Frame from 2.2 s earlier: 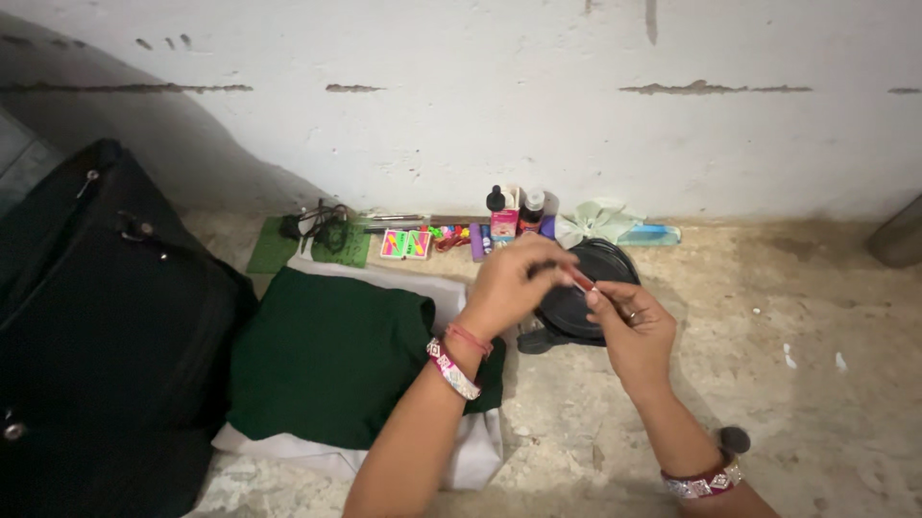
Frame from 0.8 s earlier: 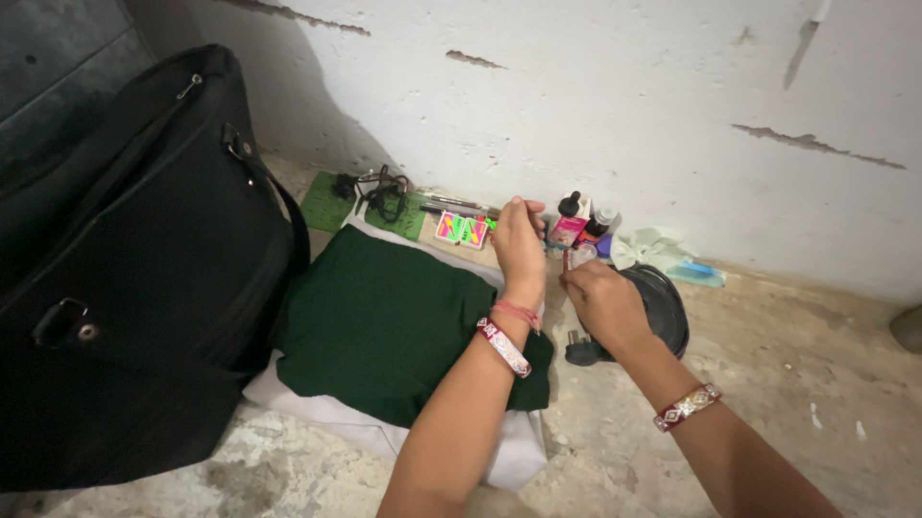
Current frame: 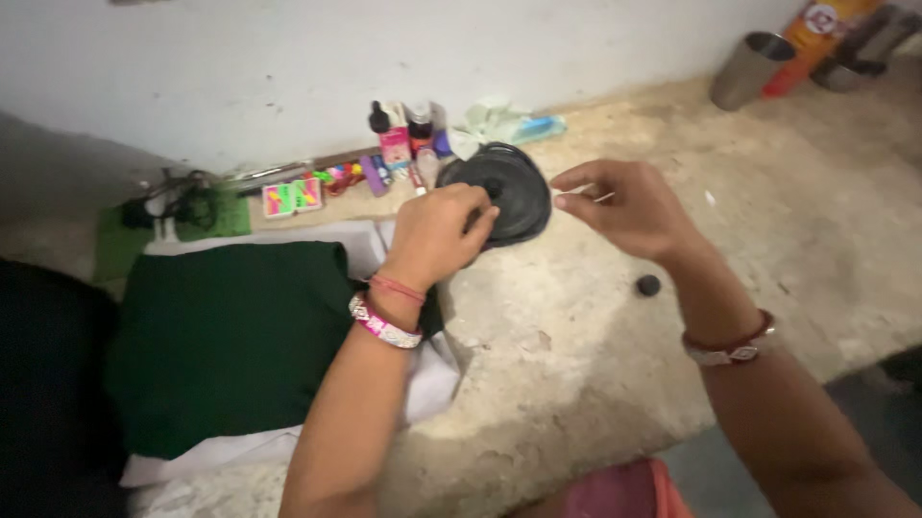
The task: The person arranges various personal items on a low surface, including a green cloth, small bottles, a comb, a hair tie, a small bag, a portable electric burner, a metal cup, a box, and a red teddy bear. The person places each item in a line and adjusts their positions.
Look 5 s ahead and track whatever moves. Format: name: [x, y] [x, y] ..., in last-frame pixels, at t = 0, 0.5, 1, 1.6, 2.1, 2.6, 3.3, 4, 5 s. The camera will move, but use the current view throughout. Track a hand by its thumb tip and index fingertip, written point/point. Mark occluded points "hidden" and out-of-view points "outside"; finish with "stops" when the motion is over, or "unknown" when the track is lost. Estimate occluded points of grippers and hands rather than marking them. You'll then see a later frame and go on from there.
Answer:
small round black-lidded jar: [648, 286] [656, 286] [507, 209] [439, 174] [390, 159] [399, 180] [400, 182] hidden [389, 184]
folded green and white clothes: [238, 353] [238, 353] [238, 353] [238, 353] [238, 353] [238, 353] [238, 353] [238, 353] [260, 324]
left hand: [495, 212]/[483, 213] [492, 212]/[485, 207] [491, 211]/[496, 175] [434, 176]/[438, 162] [382, 164]/[382, 155] [390, 182]/[397, 176] [394, 176]/[402, 171] [431, 176]/[433, 168] [301, 267]/[246, 240]
right hand: [559, 207]/[558, 191] [657, 299]/[653, 270] [521, 220]/[503, 197] [456, 178]/[453, 165] [449, 197]/[447, 174] [453, 191]/[451, 169] [454, 193]/[451, 171] [540, 139]/[546, 126] [405, 376]/[357, 330]

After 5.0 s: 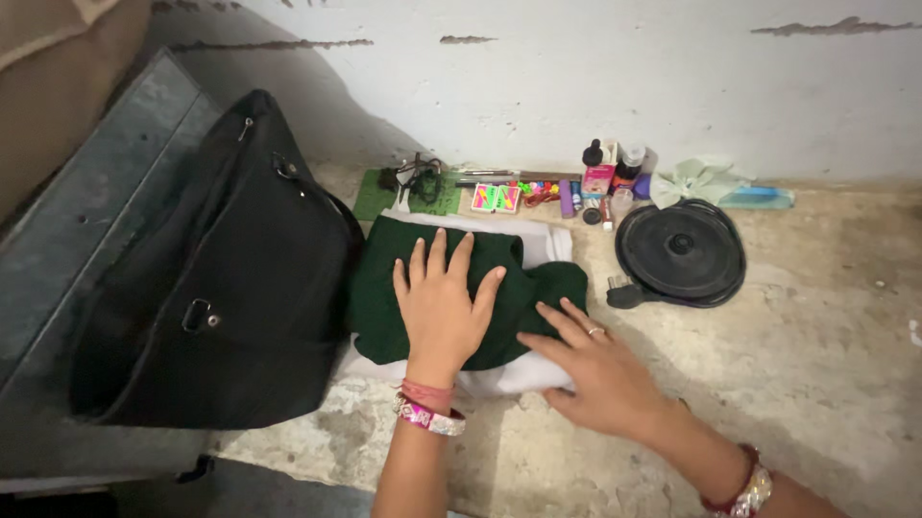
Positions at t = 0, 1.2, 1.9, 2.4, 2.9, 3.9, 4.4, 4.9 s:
folded green and white clothes: [447, 299] [479, 286] stops
steel tumbler: outside outside outside outside [889, 189] [843, 180] stops
left hand: [499, 271]/[467, 236] [900, 349]/[860, 309] [921, 302]/[871, 264] [894, 269]/[858, 227] [868, 255]/[810, 220] [851, 257]/[801, 221] [865, 251]/[855, 236] [862, 250]/[849, 235]
right hand: [548, 394]/[521, 337] outside/[915, 363] outside outside [854, 214]/[886, 184] [826, 232]/[880, 186] outside outside

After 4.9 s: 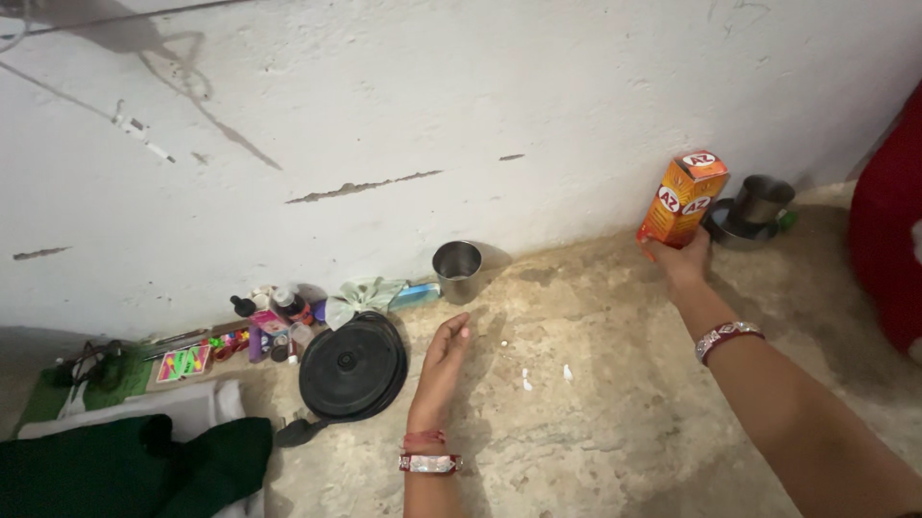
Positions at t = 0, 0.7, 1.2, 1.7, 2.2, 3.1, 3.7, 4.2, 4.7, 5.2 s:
orange AZ carton: [681, 201] [535, 242] [506, 255] [501, 253] stops
steel bowl with a cup in it: [749, 211] [749, 211] [749, 211] [749, 211] [749, 211] [749, 211] [718, 216] [572, 248] [551, 258] [551, 263]
right hand: [646, 238]/[680, 219] [521, 282]/[542, 271] [495, 299]/[526, 278] [503, 304]/[521, 279] [506, 300]/[516, 278] [682, 252]/[708, 237] [694, 246]/[706, 248] [574, 285]/[584, 279] [554, 298]/[567, 275] [564, 314]/[599, 272]

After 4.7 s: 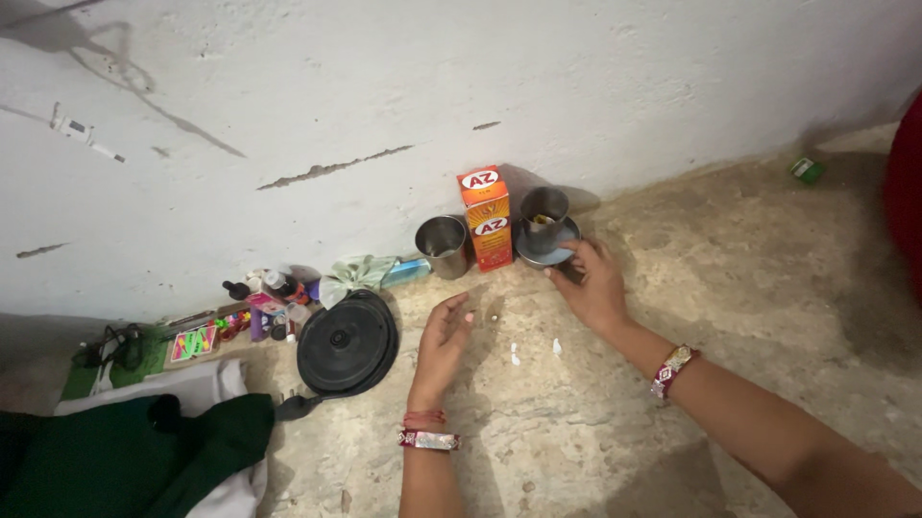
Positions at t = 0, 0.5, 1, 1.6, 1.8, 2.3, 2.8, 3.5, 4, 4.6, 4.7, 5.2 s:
small green-lidded jar: [805, 170] [805, 170] [805, 170] [805, 170] [805, 170] [816, 176] [642, 213] [600, 220] stops
red teddy bear: [906, 194] [906, 194] [906, 194] [906, 194] [906, 194] [906, 194] [906, 194] [906, 194] [906, 194] [906, 194] [906, 194] outside
left hand: [470, 319]/[466, 297] [469, 317]/[467, 299] [507, 328]/[486, 293] [533, 315]/[525, 297] [590, 317]/[583, 300] [602, 303]/[592, 290] [610, 307]/[603, 288] [646, 318]/[606, 287] [616, 317]/[574, 283] [867, 292]/[804, 250] [917, 285]/[838, 244] outside/[885, 204]
right hand: [550, 272]/[564, 247] [561, 288]/[598, 243] [553, 309]/[576, 270] [581, 355]/[576, 320] [635, 311]/[630, 281] [804, 173]/[827, 166] [628, 226]/[636, 202] [602, 234]/[603, 211] [683, 253]/[688, 217] outside outside outside

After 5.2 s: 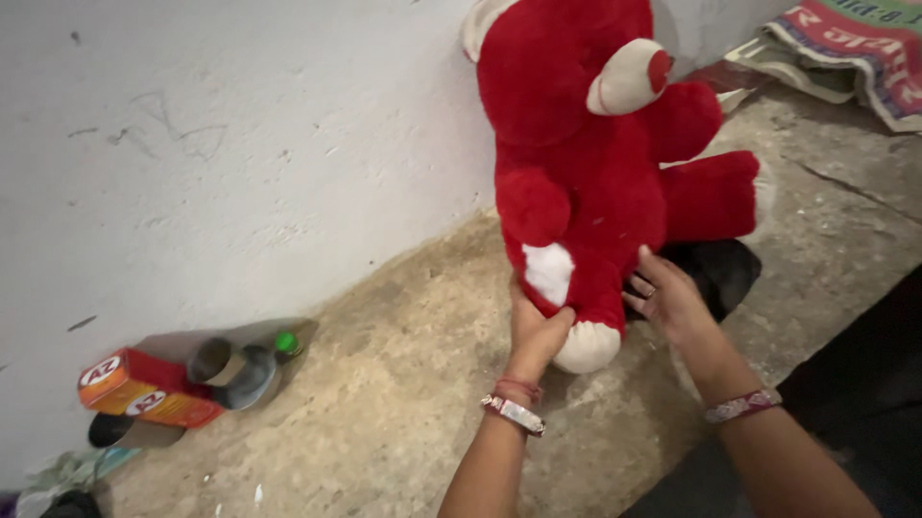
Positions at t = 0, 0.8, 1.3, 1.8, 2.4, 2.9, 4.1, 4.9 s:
red teddy bear: [594, 173] [499, 228] [477, 265] [448, 275] [426, 287] [462, 281] [500, 248] [500, 248]
tape roll holding a small bottle: hidden [692, 116] [692, 116] [692, 116] [692, 116] [692, 116] [698, 108] [579, 186]
left hand: [567, 307]/[523, 263] [439, 414]/[412, 356] [435, 410]/[393, 363] [400, 363]/[366, 340] [376, 374]/[364, 359] [451, 382]/[400, 372] [596, 248]/[589, 234] [600, 234]/[591, 223]
right hand: [648, 251]/[634, 251] [539, 324]/[543, 304] [525, 338]/[529, 328] [525, 385]/[525, 356] [553, 387]/[548, 364] [667, 347]/[644, 350] [680, 146]/[676, 138] [584, 223]/[571, 210]

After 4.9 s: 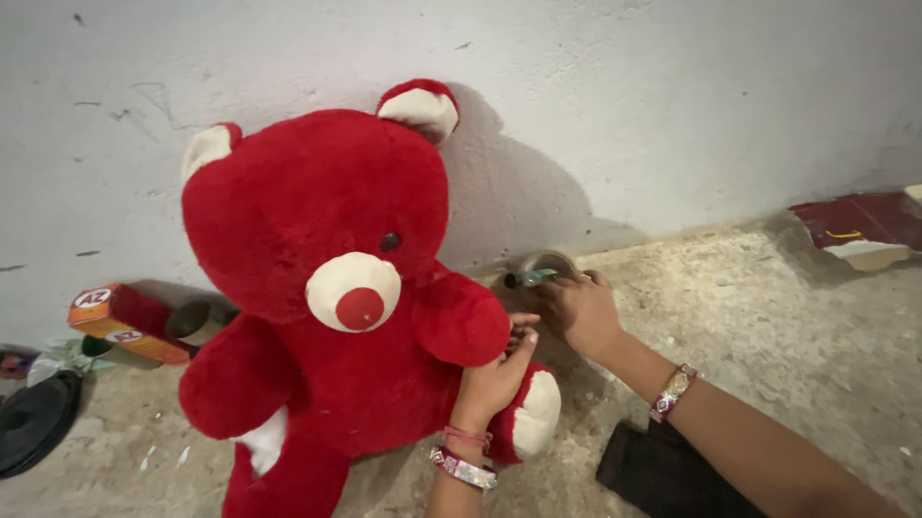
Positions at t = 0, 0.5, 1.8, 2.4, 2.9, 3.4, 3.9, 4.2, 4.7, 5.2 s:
tape roll holding a small bottle: [545, 276] [525, 275] [556, 303] stops
black cloth: [663, 475] [663, 475] [663, 475] [653, 470] [693, 311] [596, 441] [752, 469] [610, 503] outside outside
left hand: [533, 337]/[534, 320] [534, 331]/[536, 316] [524, 338]/[526, 321] [581, 406]/[569, 365] [476, 485]/[407, 450] [468, 489]/[405, 455] [461, 483]/[400, 450] [449, 484]/[391, 447] [419, 484]/[371, 447] [518, 482]/[484, 442]
right hand: [545, 310]/[538, 291] [530, 285]/[524, 254] [602, 319]/[616, 284] [689, 484]/[663, 444] [693, 349]/[696, 313] [623, 502]/[586, 461] outside/[762, 487] outside outside outside

